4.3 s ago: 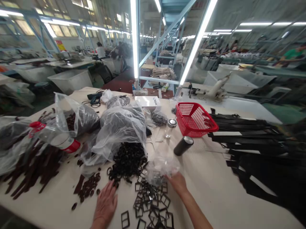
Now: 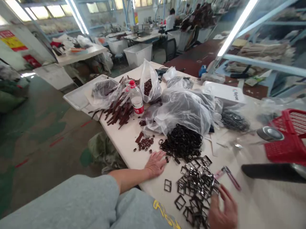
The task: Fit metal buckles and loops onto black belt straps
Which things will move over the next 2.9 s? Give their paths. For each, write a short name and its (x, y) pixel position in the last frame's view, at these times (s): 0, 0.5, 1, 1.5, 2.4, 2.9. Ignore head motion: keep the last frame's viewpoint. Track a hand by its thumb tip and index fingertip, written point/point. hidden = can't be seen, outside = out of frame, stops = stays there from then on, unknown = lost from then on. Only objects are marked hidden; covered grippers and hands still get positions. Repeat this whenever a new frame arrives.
left hand: (164, 169)/(169, 161) (147, 170)/(153, 159) (114, 145)/(114, 137) (139, 127)/(137, 119) (133, 122)/(135, 123) (139, 140)/(142, 134)

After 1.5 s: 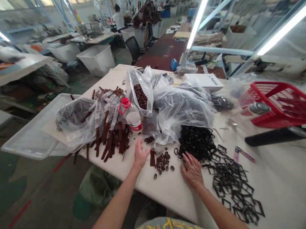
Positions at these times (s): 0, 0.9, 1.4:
left hand: (148, 149)/(141, 139) (139, 145)/(139, 143) (153, 162)/(153, 153)

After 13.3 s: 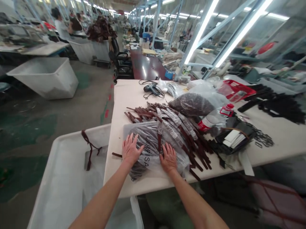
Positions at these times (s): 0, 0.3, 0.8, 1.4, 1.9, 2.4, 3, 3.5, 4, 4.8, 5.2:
bunch of plastic-wrapped brown straps: (176, 129) (176, 129) (176, 129) (176, 129) (179, 128) (176, 126) (173, 125) (178, 114) (122, 109) (58, 175) (105, 166)
left hand: (142, 146)/(137, 135) (142, 145)/(139, 134) (163, 130)/(158, 127) (173, 141)/(170, 140) (185, 135)/(183, 139) (176, 122)/(174, 125) (176, 120)/(178, 122) (182, 118)/(180, 112) (84, 151)/(94, 130) (38, 196)/(52, 184) (99, 176)/(101, 173)
right hand: (162, 153)/(163, 145) (162, 153)/(163, 145) (162, 154)/(164, 145) (189, 144)/(184, 143) (185, 129)/(190, 124) (186, 118)/(188, 119) (177, 122)/(175, 122) (183, 128)/(183, 126) (112, 155)/(110, 137) (47, 199)/(51, 193) (88, 193)/(97, 183)

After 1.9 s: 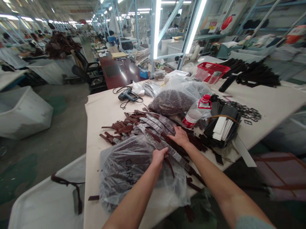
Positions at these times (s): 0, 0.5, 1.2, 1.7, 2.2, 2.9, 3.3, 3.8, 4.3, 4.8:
bunch of plastic-wrapped brown straps: (164, 134) (160, 132) (155, 134) (149, 128) (44, 166) outside (89, 212) (93, 219) stops
left hand: (168, 147)/(167, 151) (154, 133)/(154, 136) (153, 132)/(156, 133) (139, 149)/(140, 135) unknown
right hand: (168, 135)/(173, 127) (167, 122)/(170, 121) (155, 134)/(155, 132) (154, 152)/(155, 146) outside outside outside (58, 222)/(59, 216) (65, 193)/(68, 188) (64, 192)/(66, 189)

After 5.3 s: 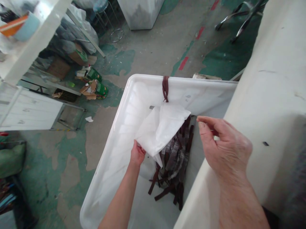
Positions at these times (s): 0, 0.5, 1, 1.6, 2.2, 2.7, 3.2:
white translucent plastic bag: (161, 129) (157, 131) (168, 148) (139, 123) (143, 91) (114, 76) (165, 104)
left hand: (136, 138)/(142, 141) (144, 148)/(146, 143) (162, 184)/(169, 180) (125, 147)/(124, 140) (92, 150)/(98, 138) (92, 139)/(84, 127) (151, 172)/(146, 168)
right hand: (202, 123)/(198, 119) (201, 122)/(198, 120) (200, 122)/(197, 120) (201, 122)/(198, 119) (198, 123)/(209, 105) (191, 128)/(201, 107) (206, 133)/(188, 115)

